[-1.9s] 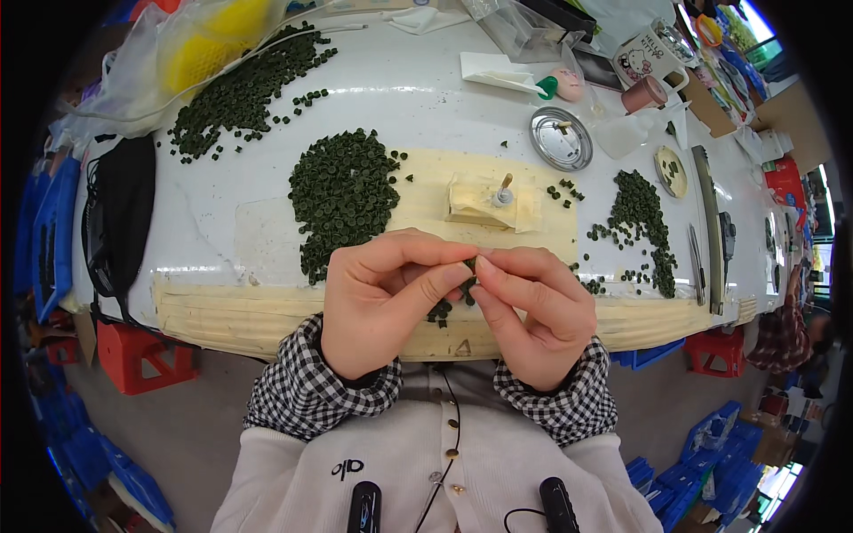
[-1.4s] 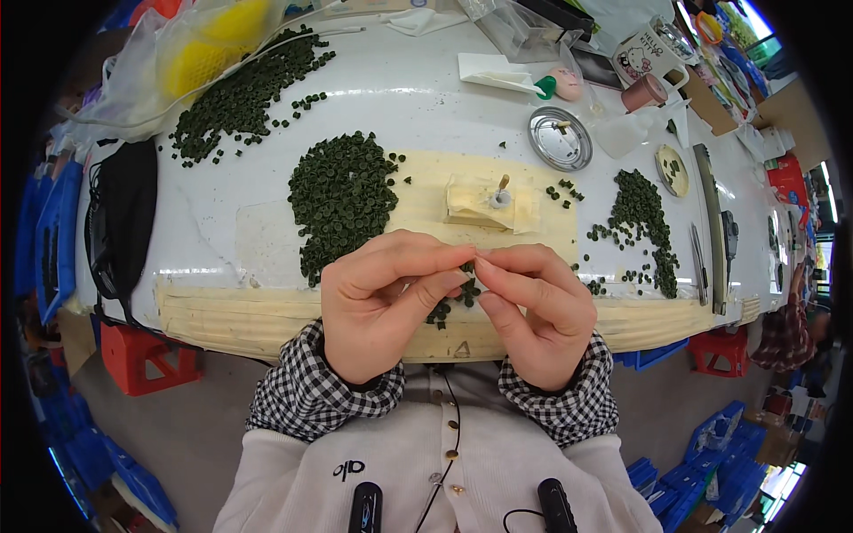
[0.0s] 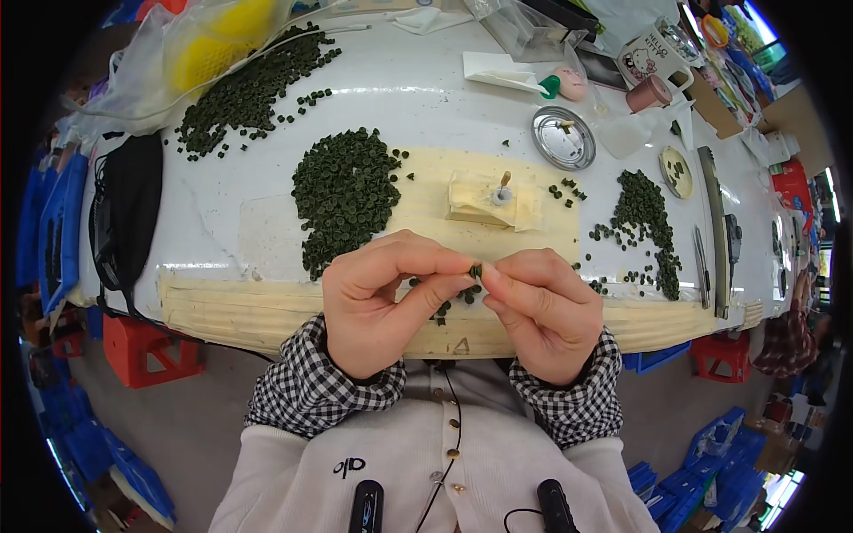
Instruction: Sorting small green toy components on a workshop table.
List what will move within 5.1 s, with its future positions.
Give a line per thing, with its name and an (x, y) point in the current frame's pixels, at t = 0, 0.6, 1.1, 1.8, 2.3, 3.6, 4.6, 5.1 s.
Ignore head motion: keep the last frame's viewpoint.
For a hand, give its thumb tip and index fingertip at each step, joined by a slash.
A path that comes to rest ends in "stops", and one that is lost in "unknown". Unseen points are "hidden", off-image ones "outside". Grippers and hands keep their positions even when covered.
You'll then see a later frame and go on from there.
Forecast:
small green toy piece: (476, 270) (478, 270) (478, 273) (460, 247) (462, 249) (465, 248) (470, 255) (469, 255)
needle applicator with wooden handle: (505, 180) (505, 180) (505, 180) (505, 180) (516, 237) (501, 184) stops
left hand: (454, 285)/(465, 266) (456, 284)/(467, 261) (452, 280)/(467, 264) (438, 264)/(446, 243) (443, 262)/(449, 242) (439, 262)/(449, 242) (445, 268)/(458, 248) (449, 269)/(455, 247)
right hand: (487, 299)/(480, 268) (485, 301)/(480, 262) (487, 300)/(479, 269) (533, 188)/(538, 164) (534, 225)/(548, 205) (534, 210)/(539, 183) (484, 292)/(475, 253) (485, 291)/(477, 252)

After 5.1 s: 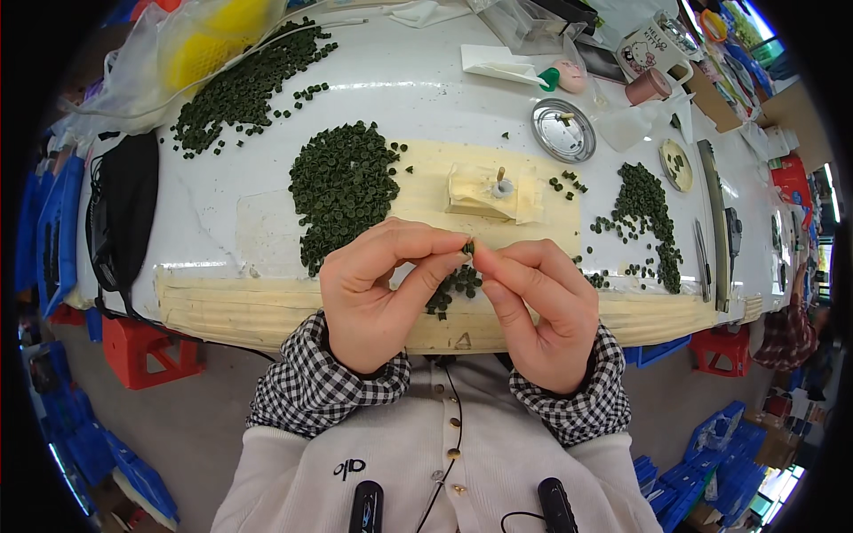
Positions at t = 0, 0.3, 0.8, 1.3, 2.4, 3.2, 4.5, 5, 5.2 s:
small green toy cap piece: hidden hidden hidden hidden (499, 255) (474, 261) hidden hidden hidden
left hand: (449, 262)/(455, 240) (447, 263)/(455, 241) (415, 290)/(428, 279) (366, 254)/(366, 246) (452, 264)/(457, 243) (450, 277)/(456, 255) stops
right hand: (486, 285)/(478, 245) (485, 288)/(477, 245) (570, 268)/(576, 258) (567, 265)/(575, 260) (503, 269)/(496, 245) (478, 278)/(482, 255) (478, 292)/(473, 256) stops

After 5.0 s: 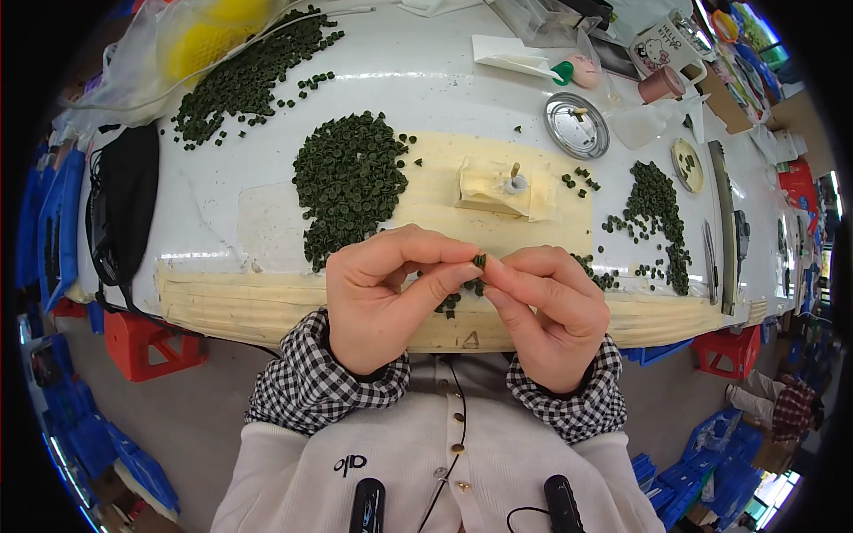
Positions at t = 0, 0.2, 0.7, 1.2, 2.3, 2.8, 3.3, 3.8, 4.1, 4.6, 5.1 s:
needle applicator with wooden handle: (514, 171) (514, 171) (514, 171) (532, 176) (528, 171) (514, 180) stops
small green toy piece: (478, 261) (481, 260) (474, 252) (471, 247) (471, 248) (467, 241) (470, 244) (472, 251) (471, 253) (476, 252) (479, 261)
left hand: (459, 278)/(469, 255) (461, 273)/(468, 253) (453, 264)/(458, 244) (453, 264)/(459, 239) (451, 259)/(459, 236) (451, 260)/(456, 231) (452, 262)/(457, 236) (455, 265)/(462, 246) (458, 266)/(463, 247) (454, 264)/(460, 249) (464, 273)/(469, 254)
right hand: (490, 290)/(485, 260) (490, 291)/(487, 258) (550, 211)/(557, 186) (547, 178)/(563, 165) (538, 164)/(553, 163) (515, 256)/(514, 222) (488, 283)/(481, 239) (498, 290)/(479, 248) (507, 299)/(485, 248) (492, 286)/(483, 247) (505, 297)/(489, 251)

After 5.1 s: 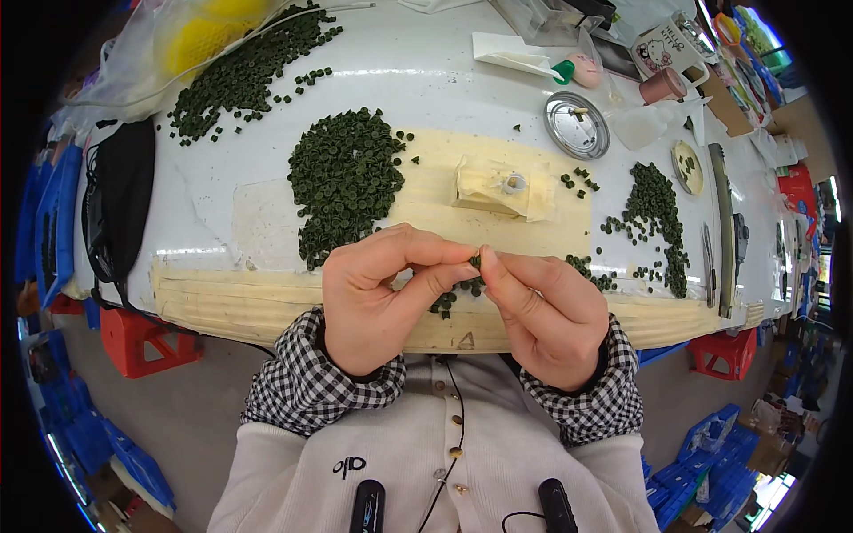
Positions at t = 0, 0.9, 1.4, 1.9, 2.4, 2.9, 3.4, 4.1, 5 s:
small green toy cap piece: hidden hidden hidden (585, 263) (520, 269) (509, 258) (485, 266) hidden hidden
left hand: (460, 273)/(466, 254) (453, 266)/(456, 247) (386, 247)/(394, 227) (371, 237)/(369, 230) (452, 267)/(463, 244) (452, 267)/(467, 241) (460, 276)/(468, 256) (449, 268)/(459, 243) (451, 270)/(458, 247)
right hand: (502, 298)/(485, 251) (572, 256)/(578, 236) (607, 254)/(614, 250) (593, 273)/(597, 259) (514, 284)/(516, 260) (506, 275)/(508, 252) (486, 282)/(491, 261) (479, 285)/(473, 251) (481, 291)/(476, 254)

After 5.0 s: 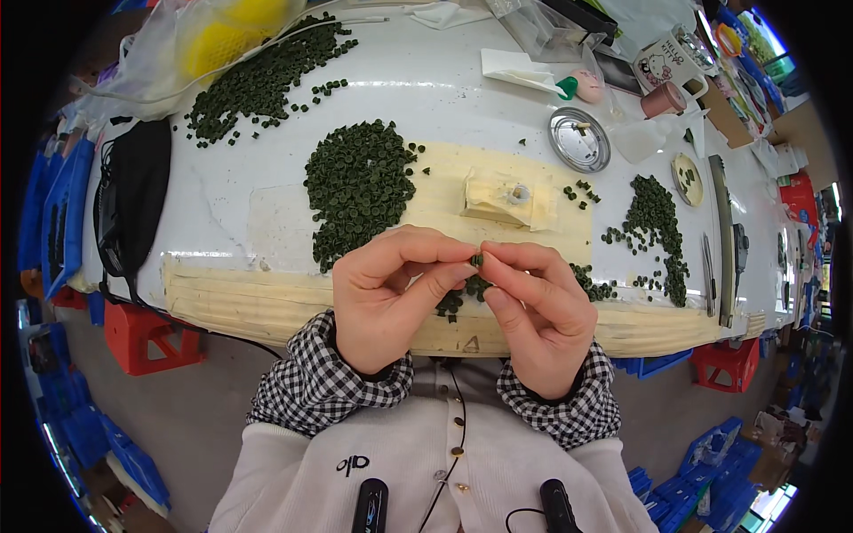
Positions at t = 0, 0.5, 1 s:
right hand: (487, 295)/(482, 259) (492, 292)/(483, 264) (541, 206)/(552, 179)

